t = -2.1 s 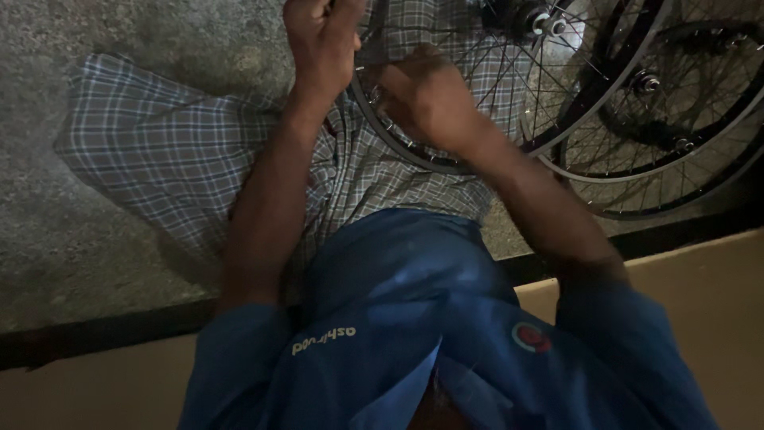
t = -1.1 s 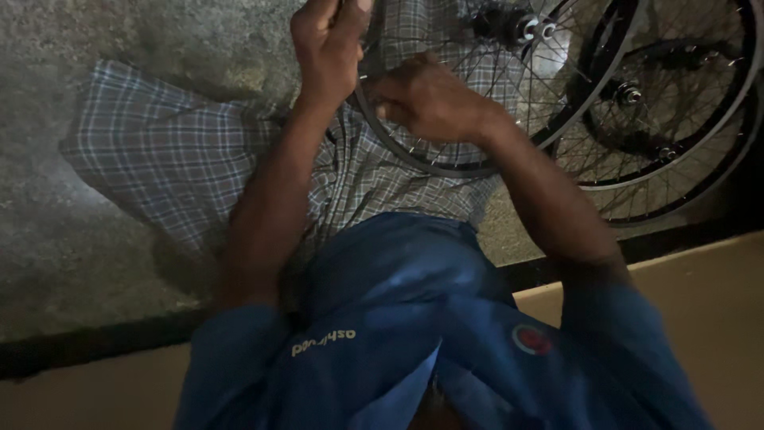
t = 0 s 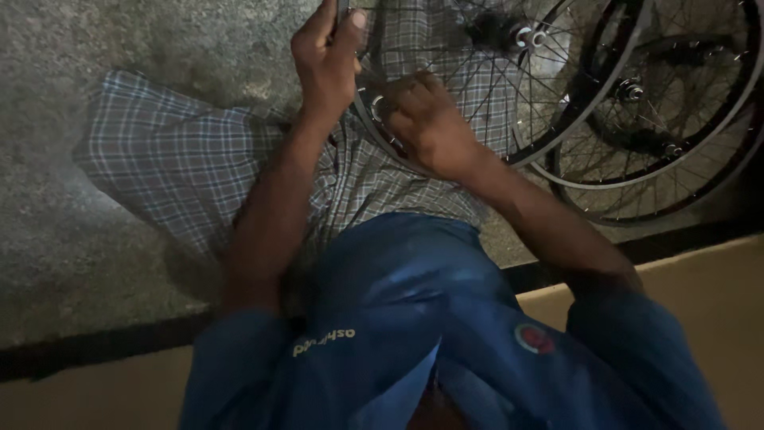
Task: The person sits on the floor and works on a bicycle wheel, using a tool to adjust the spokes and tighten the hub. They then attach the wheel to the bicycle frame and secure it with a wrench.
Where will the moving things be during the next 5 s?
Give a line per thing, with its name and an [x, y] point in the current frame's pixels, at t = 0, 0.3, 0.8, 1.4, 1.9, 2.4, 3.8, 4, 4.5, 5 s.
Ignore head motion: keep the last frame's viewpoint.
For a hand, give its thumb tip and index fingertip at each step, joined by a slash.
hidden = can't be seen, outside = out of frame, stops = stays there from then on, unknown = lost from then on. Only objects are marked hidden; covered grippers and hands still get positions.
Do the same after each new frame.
black bicycle wheel with spokes: [499, 32] [496, 27] [492, 26] [495, 20] [497, 31] [513, 40] [495, 36] [496, 37] [504, 36] [499, 32]
small ring-shaped metal spoke wrench: [380, 107] [377, 108] [374, 109] [383, 97] [393, 106] [390, 86] [396, 96] [392, 86] [372, 97] [371, 83]
left hand: [356, 16]/outside [356, 7]/[359, 20] [352, 8]/outside [357, 11]/outside [376, 24]/outside [373, 16]/outside [366, 16]/[373, 31] [360, 21]/[368, 3] [343, 14]/[361, 29] [351, 11]/[361, 26]
right hand: [393, 136]/[386, 116] [409, 114]/[401, 94] [383, 114]/[369, 100] [395, 118]/[386, 101] [400, 107]/[392, 90] [395, 113]/[394, 102] [397, 98]/[402, 98] [399, 92]/[394, 80] [382, 101]/[375, 84] [379, 92]/[372, 77]

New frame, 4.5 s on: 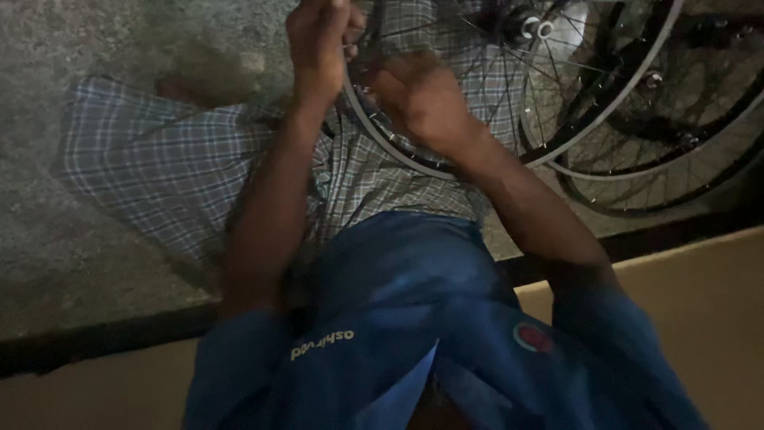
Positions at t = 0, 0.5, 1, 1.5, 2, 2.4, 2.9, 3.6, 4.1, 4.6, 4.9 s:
black bicycle wheel with spokes: [513, 26] [509, 23] [515, 22] [517, 36] [516, 34] [513, 32] [505, 28] [506, 20] [509, 18] [508, 15] [509, 42]
small ring-shaped metal spoke wrench: [366, 96] [366, 79] [405, 79] [406, 120] [373, 114] [389, 128] hidden hidden hidden hidden hidden
left hand: [333, 2]/[354, 18] [342, 0]/[354, 15] [362, 13]/[365, 20] [386, 15]/[375, 37] [347, 4]/[359, 8] [347, 11]/outside outside/[335, 6] outside outside outside [309, 12]/outside
right hand: [378, 99]/[370, 81] [375, 90]/[367, 72] [416, 83]/[412, 66] [412, 132]/[409, 120] [386, 121]/[385, 105] [399, 140]/[399, 134] [386, 95]/[379, 80] [383, 110]/[373, 93] [397, 93]/[395, 78] [395, 92]/[396, 75] [382, 113]/[384, 97]

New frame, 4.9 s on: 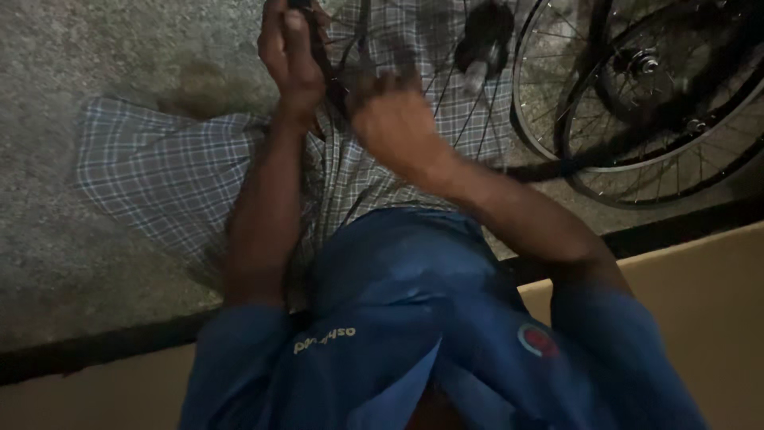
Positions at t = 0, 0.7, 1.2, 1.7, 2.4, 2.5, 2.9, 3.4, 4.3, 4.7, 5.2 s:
black bicycle wheel with spokes: [485, 38] [488, 40] [500, 59] [511, 67] [484, 100] [448, 96] [406, 93] [464, 44] [459, 25] stops
small ring-shaped metal spoke wrench: hidden hidden hidden hidden [509, 103] [486, 109] [451, 116] [520, 80] [345, 110] stops
left hand: [291, 24]/outside [313, 20]/[328, 23] [324, 20]/[338, 42] [250, 45]/[246, 14] [231, 142]/[225, 57] [189, 112]/[226, 52] [172, 90]/[213, 58] [302, 47]/[311, 33] [321, 34]/[319, 26] [320, 39]/[317, 27] [317, 37]/[313, 43]
right hand: [367, 115]/[370, 100] [370, 118]/[364, 106] [507, 71]/[509, 65] [576, 60]/[544, 52] [521, 120]/[505, 114] [494, 121]/[483, 116] [456, 125]/[447, 120] [510, 83]/[508, 74] [354, 122]/[342, 95] [358, 129]/[357, 119] [351, 122]/[337, 98]

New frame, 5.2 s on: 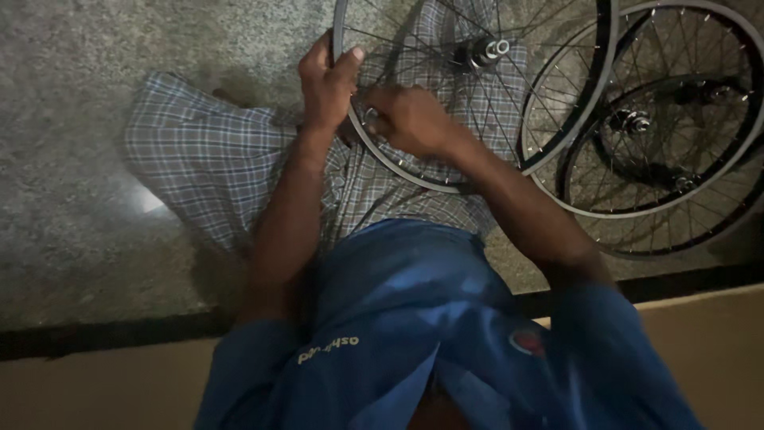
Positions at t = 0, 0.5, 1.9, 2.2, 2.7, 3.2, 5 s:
black bicycle wheel with spokes: [480, 53] [480, 55] [465, 49] [468, 51] [391, 26] [303, 22] outside
small ring-shaped metal spoke wrench: [371, 117] hidden [417, 114] [516, 84] [421, 62] [336, 50] outside
left hand: [356, 47]/[351, 54] [360, 55]/[359, 47] [351, 40]/[347, 37] [348, 48]/[338, 32] [373, 72]/[338, 36] [317, 15]/outside outside
right hand: [376, 124]/[365, 102] [391, 130]/[386, 123] [424, 132]/[419, 120] [511, 85]/[520, 81] [414, 70]/[422, 74] [337, 52]/[340, 34] unknown

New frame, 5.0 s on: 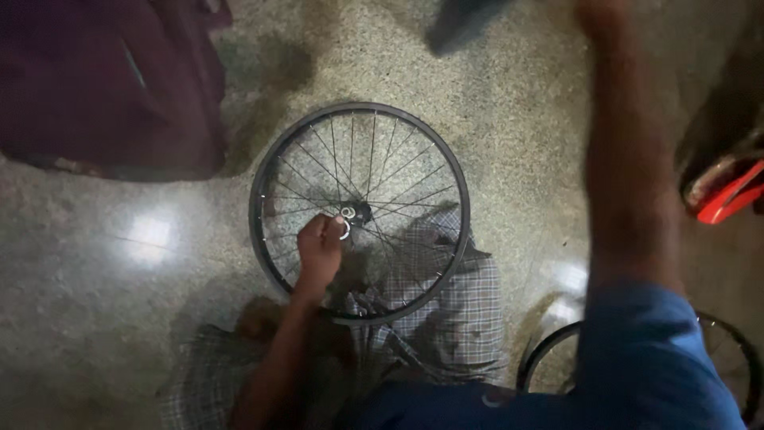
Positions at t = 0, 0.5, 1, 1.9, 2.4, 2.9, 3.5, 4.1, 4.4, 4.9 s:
black bicycle wheel with spokes: [358, 214] [353, 202] [369, 230] [348, 201] [349, 182] [346, 187] [340, 119] [349, 92] [350, 118] [347, 99]
small ring-shaped metal spoke wrench: [341, 228] [337, 218] [344, 249] [328, 218] [328, 202] [331, 202] [331, 122] hidden hidden hidden
dark plastic stool: hidden [578, 60] [645, 132] [656, 110] hidden hidden outside stops
left hand: [339, 218]/[337, 232] [331, 211]/[333, 223] [342, 238]/[341, 250] [322, 210]/[321, 226] [323, 192]/[321, 208] [326, 188]/[321, 203] [332, 106]/[321, 121] [342, 71]/[328, 83] [338, 96]/[324, 106] [336, 94]/[320, 100]

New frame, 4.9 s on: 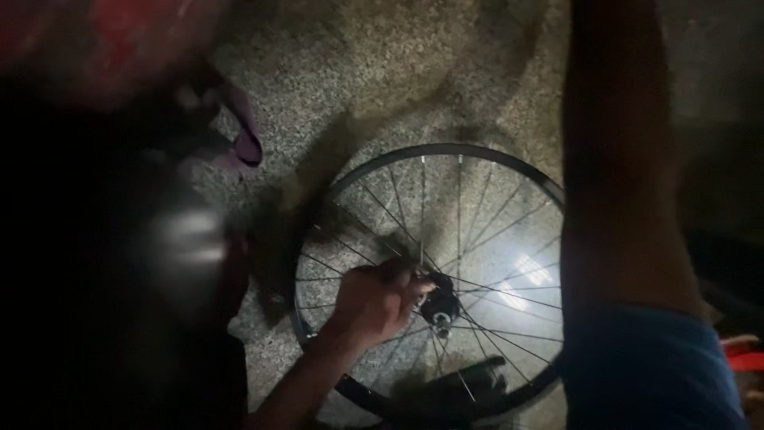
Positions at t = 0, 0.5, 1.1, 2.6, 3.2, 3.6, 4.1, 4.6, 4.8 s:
black bicycle wheel with spokes: [437, 290] [399, 239] [323, 425] outside outside outside outside outside outside
small ring-shaped metal spoke wrench: hidden [377, 249] hidden outside outside hidden hidden hidden hidden
metal wheel truing stand: hidden hidden [444, 59] outside outside outside outside outside outside
left hand: [427, 286]/[404, 278] [373, 243]/[377, 230] outside outside [432, 423]/[433, 413] [485, 307]/[478, 303] unknown

